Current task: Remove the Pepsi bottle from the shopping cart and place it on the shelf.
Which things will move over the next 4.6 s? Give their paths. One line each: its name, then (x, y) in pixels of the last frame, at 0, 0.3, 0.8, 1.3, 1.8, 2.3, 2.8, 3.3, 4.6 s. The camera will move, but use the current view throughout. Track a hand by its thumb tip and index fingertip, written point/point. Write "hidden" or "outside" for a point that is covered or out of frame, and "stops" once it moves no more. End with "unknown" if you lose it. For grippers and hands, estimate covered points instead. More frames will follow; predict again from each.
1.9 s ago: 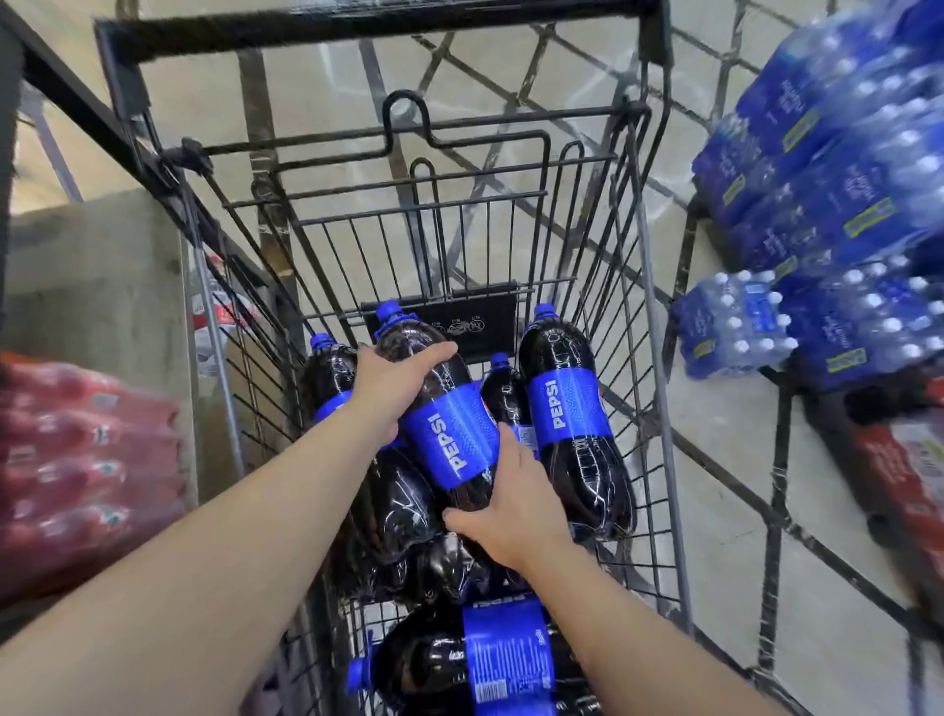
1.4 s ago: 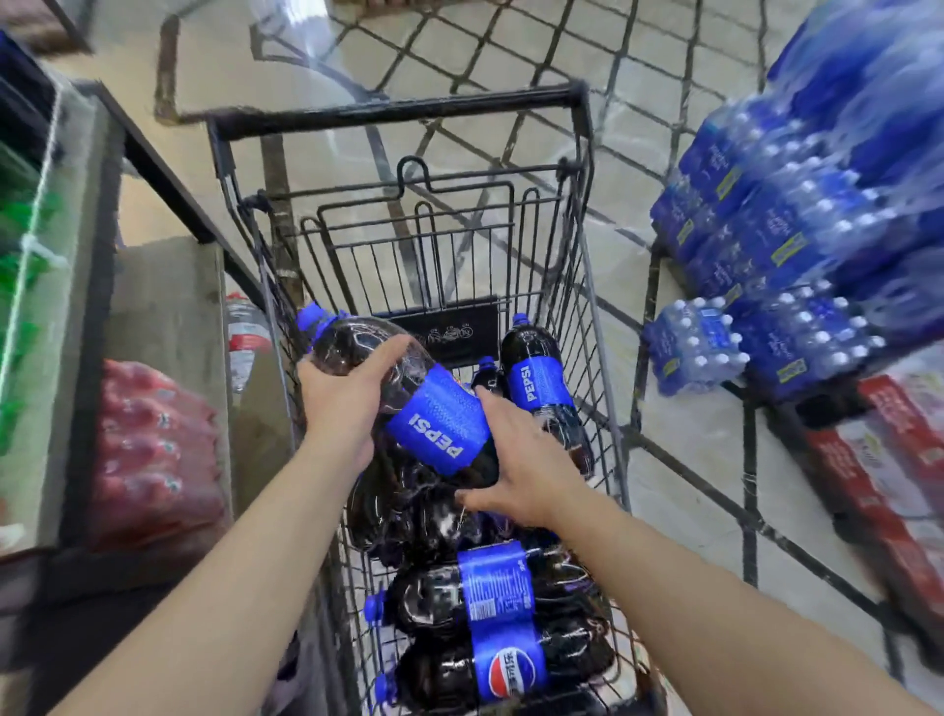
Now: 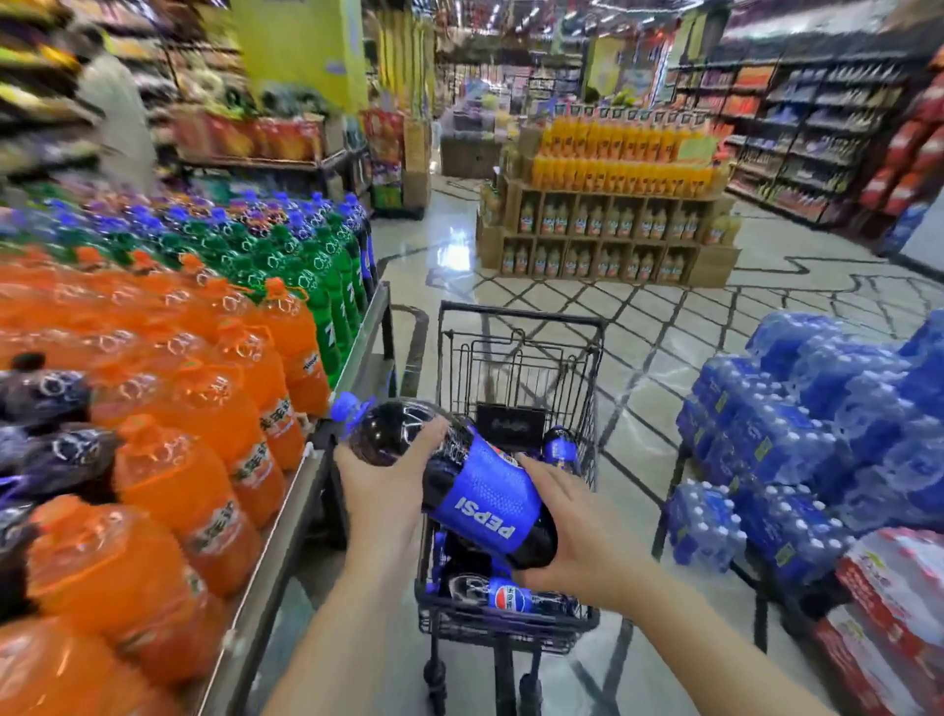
large Pepsi bottle with blue label: (460, 484) (380, 632) outside hidden hidden hidden hidden hidden outside
left hand: (449, 419)/(386, 416) (339, 546)/(263, 549) outside unknown
right hand: (513, 572)/(520, 450) (468, 703)/(444, 534) outside unknown

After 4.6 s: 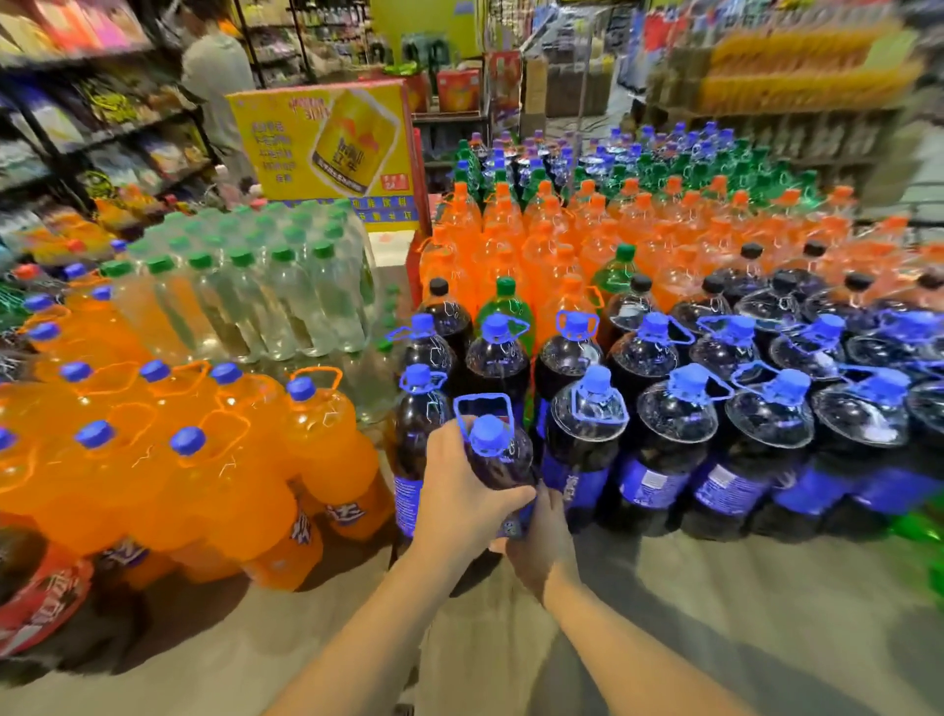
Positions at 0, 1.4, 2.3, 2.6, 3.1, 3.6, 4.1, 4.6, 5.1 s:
large Pepsi bottle with blue label: (499, 484) (498, 475) (517, 490) hidden hidden hidden hidden hidden hidden
left hand: (526, 496)/(480, 431) (520, 460)/(492, 365) (865, 654)/(875, 522) outside outside outside outside outside outside
right hand: (501, 542)/(528, 485) (542, 541)/(575, 500) outside outside outside outside outside outside outside

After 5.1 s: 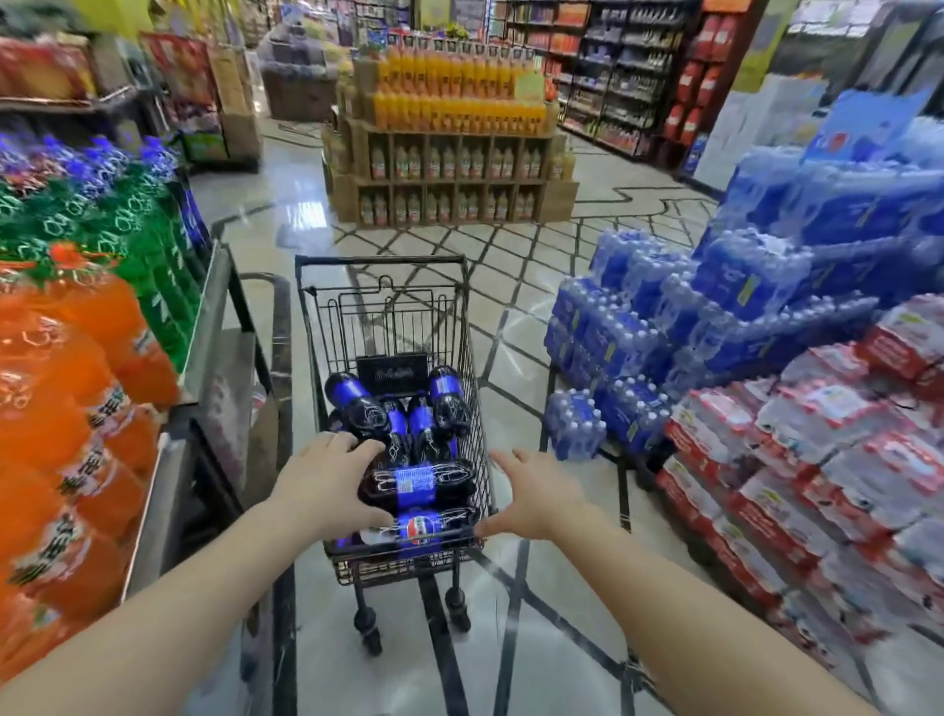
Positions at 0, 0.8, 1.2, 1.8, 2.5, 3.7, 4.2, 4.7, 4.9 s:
large Pepsi bottle with blue label: (413, 486) (413, 486) (410, 485) (409, 498) (408, 496) (401, 404) (443, 402) (432, 568) (373, 700)
left hand: (398, 519)/(384, 440) (406, 458)/(384, 432) (408, 475)/(379, 465) (376, 453)/(366, 507) (371, 453)/(356, 500) (367, 334)/(332, 371) (407, 331)/(345, 361) (403, 527)/(284, 557) outside
right hand: (473, 531)/(491, 444) (438, 474)/(446, 431) (431, 483)/(434, 442) (431, 496)/(447, 457) (435, 499)/(445, 452) (430, 450)/(469, 393) (497, 464)/(529, 371) (521, 645)/(514, 482) outside/(468, 567)

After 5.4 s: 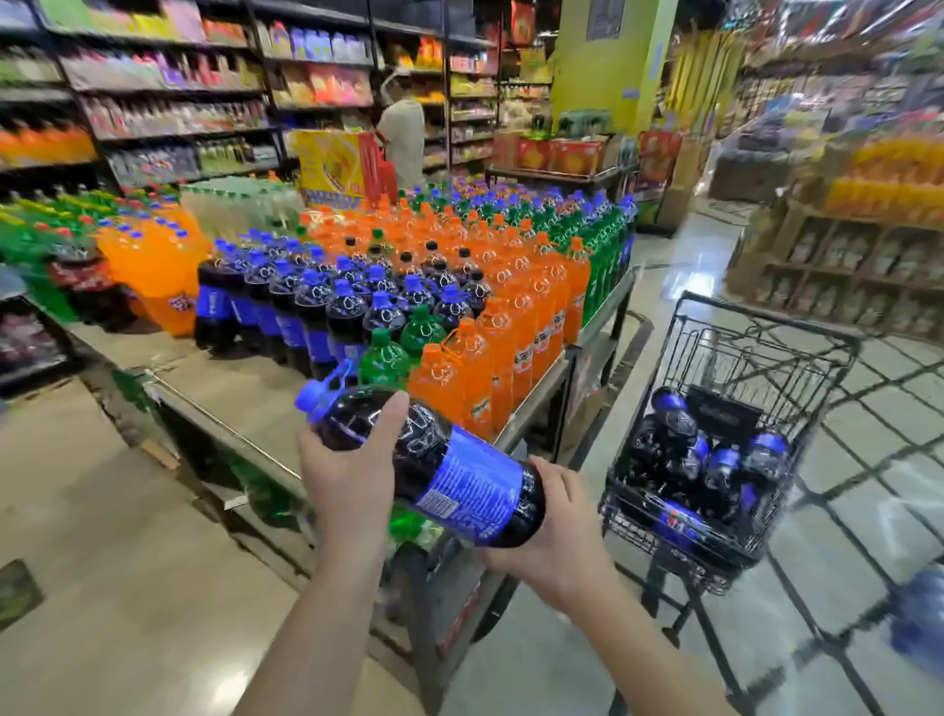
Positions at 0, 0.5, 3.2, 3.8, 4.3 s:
large Pepsi bottle with blue label: (440, 469) (166, 500) (333, 353) (328, 353) (299, 350)
left hand: (402, 393)/(354, 409) (98, 426)/(60, 446) (343, 354)/(356, 323) (345, 362)/(363, 327) (329, 375)/(362, 328)
right hand: (473, 550)/(525, 455) (224, 583)/(313, 457) (352, 391)/(371, 399) (318, 405)/(360, 414) (285, 429)/(335, 466)

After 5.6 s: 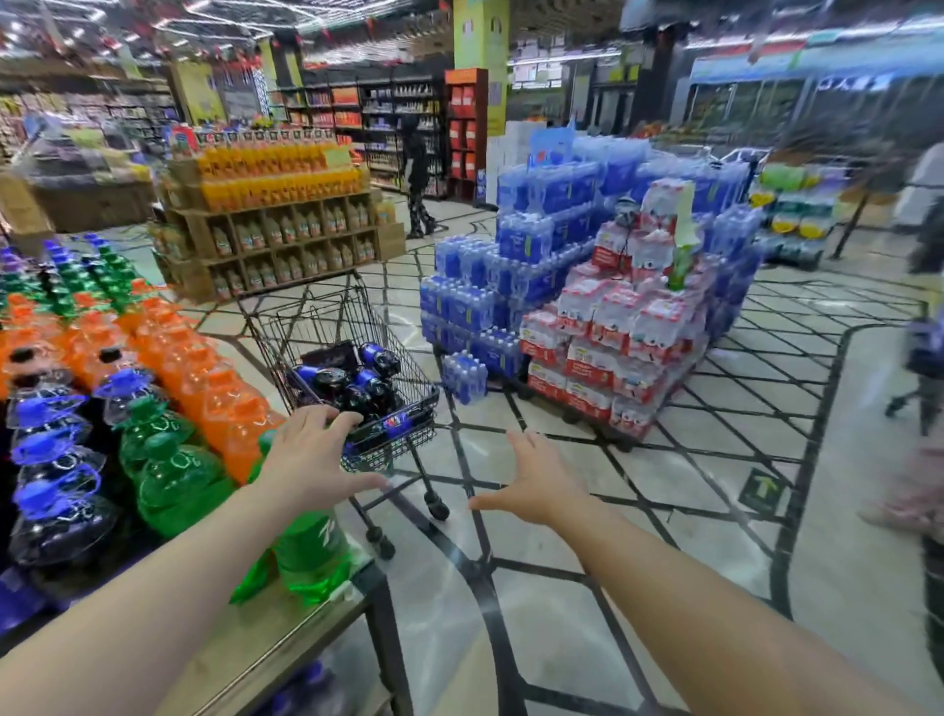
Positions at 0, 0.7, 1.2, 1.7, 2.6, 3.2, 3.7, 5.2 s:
large Pepsi bottle with blue label: (322, 381) (322, 381) (322, 381) (322, 381) (322, 381) (313, 378) (336, 377) (344, 356)
left hand: (393, 475)/(360, 411) (416, 366)/(395, 335) (401, 338)/(372, 319) (385, 330)/(357, 318) (328, 355)/(312, 352) (315, 375)/(300, 372) (326, 355)/(313, 373) (331, 331)/(313, 344)
right hand: (466, 498)/(511, 425) (474, 363)/(498, 325) (455, 328)/(467, 303) (430, 318)/(433, 300) (340, 351)/(352, 345) (312, 373)/(329, 384) (348, 370)/(356, 369) (361, 358)/(366, 345)

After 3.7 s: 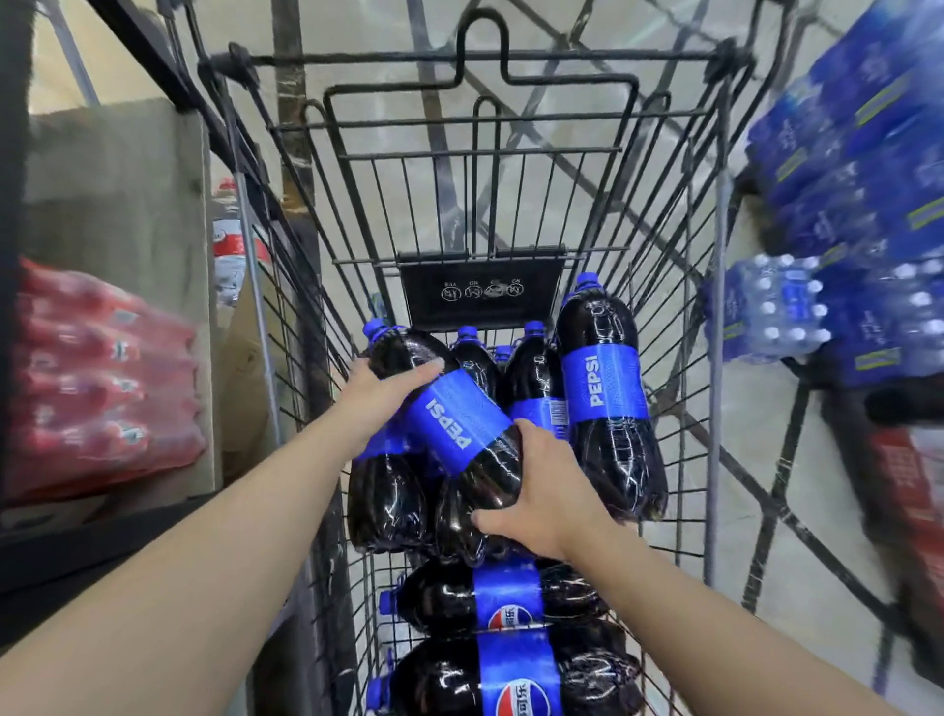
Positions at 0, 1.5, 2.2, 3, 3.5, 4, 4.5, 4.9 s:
large Pepsi bottle with blue label: (450, 418) (462, 554) hidden hidden hidden hidden hidden hidden
left hand: (445, 356)/(397, 369) (440, 513)/(355, 470) unknown
right hand: (469, 518)/(513, 442) outside/(567, 587) unknown

